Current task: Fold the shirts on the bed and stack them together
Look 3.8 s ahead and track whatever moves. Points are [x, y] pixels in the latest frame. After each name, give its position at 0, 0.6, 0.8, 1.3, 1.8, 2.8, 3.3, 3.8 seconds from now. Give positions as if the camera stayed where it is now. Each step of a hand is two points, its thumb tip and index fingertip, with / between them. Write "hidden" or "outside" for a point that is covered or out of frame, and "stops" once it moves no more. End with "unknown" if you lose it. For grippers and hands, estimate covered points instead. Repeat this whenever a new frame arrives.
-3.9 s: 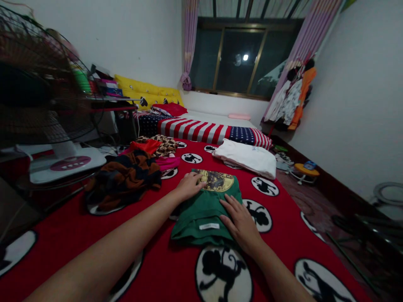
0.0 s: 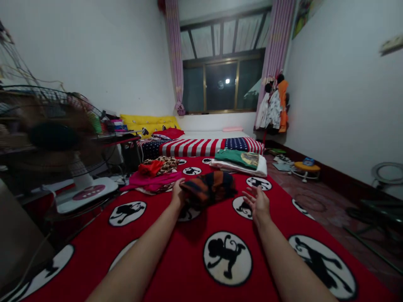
brown and navy striped shirt: [208, 188] [213, 187] [217, 196] [221, 211] [219, 219] [217, 221] [225, 205] [217, 200]
left hand: [192, 181]/[190, 179] [206, 207]/[211, 199] [221, 223]/[228, 218] [209, 195]/[204, 183] [200, 191]/[199, 189] [196, 195]/[199, 194] [181, 177]/[180, 180] [176, 177]/[175, 175]
right hand: [256, 183]/[251, 187] [223, 195]/[227, 185] [230, 193]/[233, 189] [236, 192]/[233, 188] [230, 200]/[227, 201] [209, 212]/[210, 196] [260, 182]/[259, 187] [245, 183]/[250, 178]

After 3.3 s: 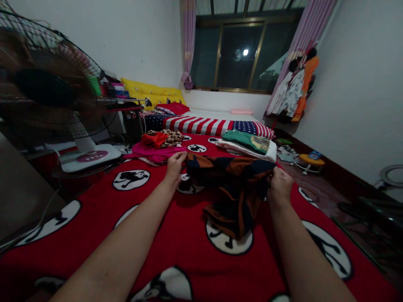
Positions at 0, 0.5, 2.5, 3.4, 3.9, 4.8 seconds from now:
brown and navy striped shirt: [233, 185] [225, 179] [237, 177] [238, 185] [219, 187] [232, 175]
left hand: [188, 151]/[187, 154] [182, 151]/[181, 149] [183, 157]/[182, 155] [199, 165]/[202, 167] unknown
right hand: [273, 166]/[271, 171] [257, 166]/[262, 161] unknown

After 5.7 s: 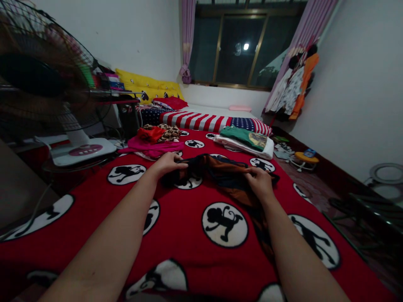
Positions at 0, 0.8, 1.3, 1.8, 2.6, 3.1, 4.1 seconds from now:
brown and navy striped shirt: [224, 174] [228, 170] [215, 172] [205, 173] [213, 173] [213, 178] [212, 194]
left hand: [189, 165]/[185, 164] [214, 160]/[222, 152] [209, 166]/[206, 147] [185, 144]/[188, 144] [186, 152]/[184, 155] [181, 144]/[189, 148] [177, 143]/[176, 139]
right hand: [246, 172]/[245, 170] [219, 185]/[224, 163] unknown

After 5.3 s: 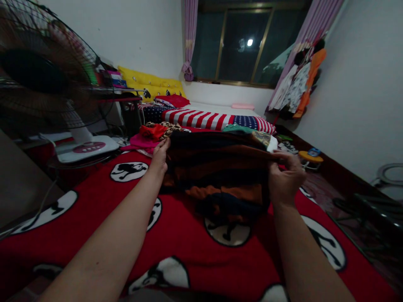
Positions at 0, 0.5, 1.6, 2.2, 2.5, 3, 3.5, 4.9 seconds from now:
brown and navy striped shirt: [217, 172] [215, 185] [222, 164] [220, 171] [220, 166] [232, 163] [216, 202] [212, 204]
left hand: [175, 137]/[174, 137] [180, 141]/[177, 143] [190, 120]/[183, 109] [204, 197]/[209, 198] [224, 185]/[222, 176] [177, 154]/[174, 152] [175, 216]/[175, 221] [146, 195]/[149, 195]
right hand: [267, 164]/[266, 158] [243, 176]/[240, 165] [257, 131]/[264, 123] [242, 215]/[232, 207] [232, 201]/[225, 197] [303, 173]/[304, 169] [279, 213]/[280, 220] [291, 223]/[291, 226]

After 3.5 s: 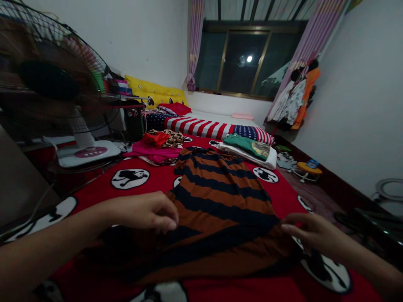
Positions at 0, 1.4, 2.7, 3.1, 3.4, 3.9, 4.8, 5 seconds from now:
brown and navy striped shirt: [217, 214] [212, 216] [222, 208] [203, 208] [201, 204] [209, 209] [214, 202] [215, 203]
left hand: [176, 228]/[175, 233] [147, 204]/[150, 204] unknown
right hand: [280, 227]/[281, 235] [292, 238]/[293, 242] [293, 164]/[299, 165] [236, 202]/[233, 203] [231, 187]/[231, 188] [255, 180]/[256, 178] [233, 166]/[235, 164] [239, 165]/[244, 162]

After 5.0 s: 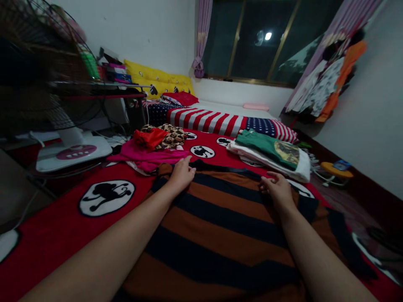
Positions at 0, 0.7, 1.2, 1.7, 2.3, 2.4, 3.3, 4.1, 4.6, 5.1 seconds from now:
brown and navy striped shirt: [224, 231] [223, 215] [232, 219] [232, 223] [229, 229] [226, 240] [221, 261] [208, 247] [211, 240] [217, 231]
left hand: [193, 167]/[192, 156] [203, 147]/[204, 147] [208, 153]/[208, 146] [218, 161]/[216, 155] [225, 187]/[224, 172] [217, 200]/[217, 179] [180, 241]/[187, 209] [173, 189]/[173, 183] [166, 136]/[167, 129] unknown

